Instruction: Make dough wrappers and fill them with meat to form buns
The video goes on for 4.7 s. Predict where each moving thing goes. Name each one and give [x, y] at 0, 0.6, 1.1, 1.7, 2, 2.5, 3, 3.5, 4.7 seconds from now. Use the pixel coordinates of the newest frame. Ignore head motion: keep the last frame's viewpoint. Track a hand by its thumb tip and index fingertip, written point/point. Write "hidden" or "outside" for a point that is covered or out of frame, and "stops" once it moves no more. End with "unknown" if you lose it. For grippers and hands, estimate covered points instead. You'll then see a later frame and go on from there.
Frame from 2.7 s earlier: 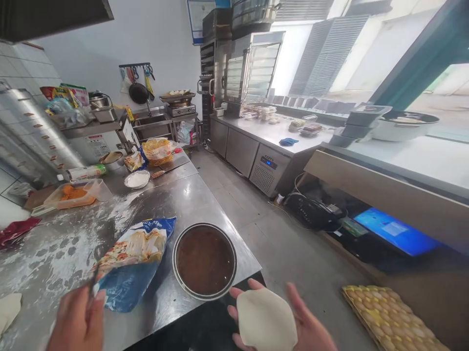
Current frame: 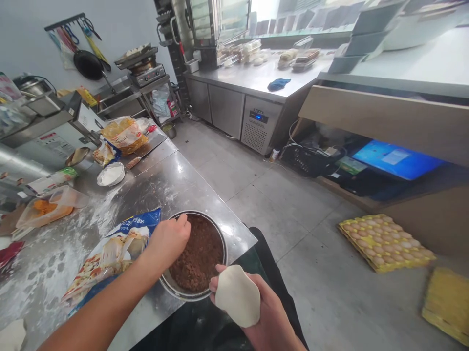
round dough wrapper: [238, 295] [239, 295] [242, 293] [242, 293] [242, 294] [243, 291] [242, 289] [245, 302] [244, 296]
metal spoon: hidden hidden [186, 267] [188, 262] [188, 259] [189, 256] [186, 257] [182, 258] [181, 284]
left hand: [182, 231]/[185, 234] [168, 238]/[173, 238] [170, 263]/[175, 268] [166, 267]/[170, 273] [166, 270]/[170, 275] [173, 257]/[177, 259] [173, 234]/[176, 238] [165, 266]/[171, 268] [180, 279]/[187, 284]
right hand: [244, 269]/[220, 266] [245, 270]/[220, 267] [246, 268]/[226, 263] [245, 269]/[226, 262] [246, 270]/[225, 263] [246, 267]/[226, 263] [246, 266]/[223, 262] [245, 270]/[232, 275] [248, 268]/[234, 264]

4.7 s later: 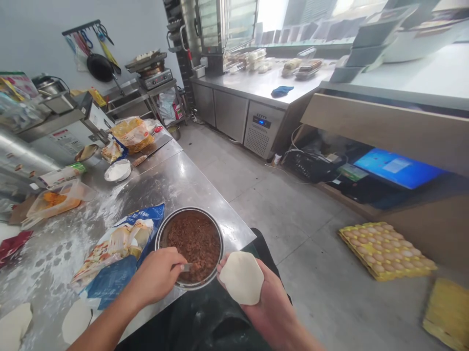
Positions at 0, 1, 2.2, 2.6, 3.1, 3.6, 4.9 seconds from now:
round dough wrapper: [242, 278] [250, 283] [228, 252] [218, 254] [227, 256] [245, 258] [238, 257]
metal spoon: [185, 267] [157, 272] stops
portion of minced meat: hidden hidden hidden [214, 250] [228, 252] [245, 254] [239, 254]
left hand: [183, 264]/[189, 270] [200, 268]/[206, 251] [194, 246]/[202, 244] [207, 257]/[222, 242] [184, 243]/[195, 241] [203, 257]/[210, 259] [190, 248]/[203, 246]
right hand: [246, 254]/[234, 251] [251, 260]/[240, 258] [236, 229]/[222, 228] [221, 232]/[213, 230] [236, 232]/[224, 232] [251, 236]/[242, 233] [244, 234]/[233, 232]

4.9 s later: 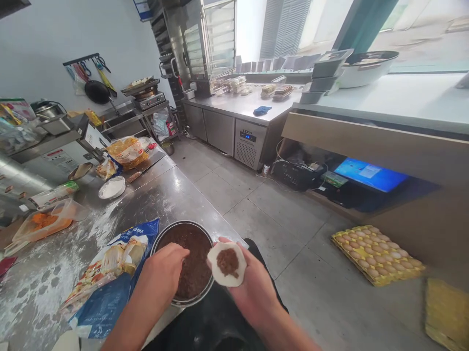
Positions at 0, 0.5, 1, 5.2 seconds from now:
round dough wrapper: [227, 264] [240, 266] [225, 262] [189, 320]
portion of minced meat: [228, 261] [240, 263] [225, 261] [188, 317]
left hand: [183, 259]/[195, 257] [196, 271]/[202, 271] [201, 264]/[211, 264] unknown
right hand: [231, 242]/[222, 241] [242, 248]/[234, 239] [230, 241]/[222, 240] [187, 285]/[184, 278]

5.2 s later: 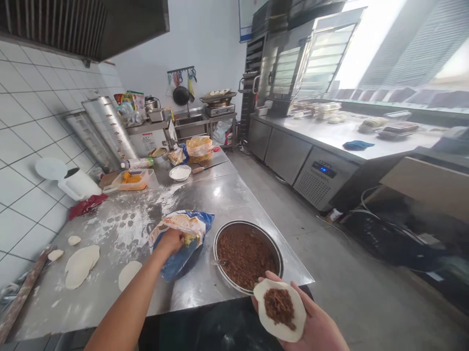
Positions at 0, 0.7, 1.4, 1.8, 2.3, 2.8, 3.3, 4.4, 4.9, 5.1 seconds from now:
round dough wrapper: [280, 310] [232, 290] [242, 301] [243, 319] [246, 326] [248, 340] [252, 328] [259, 321] stops
portion of minced meat: [279, 307] [233, 290] [245, 299] [240, 316] hidden hidden hidden hidden hidden hidden
pinch of shredded cheese: hidden [232, 289] [241, 298] [242, 320] [245, 325] [248, 321] [250, 318] [257, 313] hidden hidden
right hand: [285, 278]/[270, 273] [235, 264]/[226, 266] [250, 268]/[234, 272] [246, 298]/[232, 295] [240, 307]/[235, 312] [237, 324]/[237, 326] [251, 312]/[239, 305] [256, 312]/[242, 302] [247, 307]/[244, 314] [249, 307]/[247, 316]

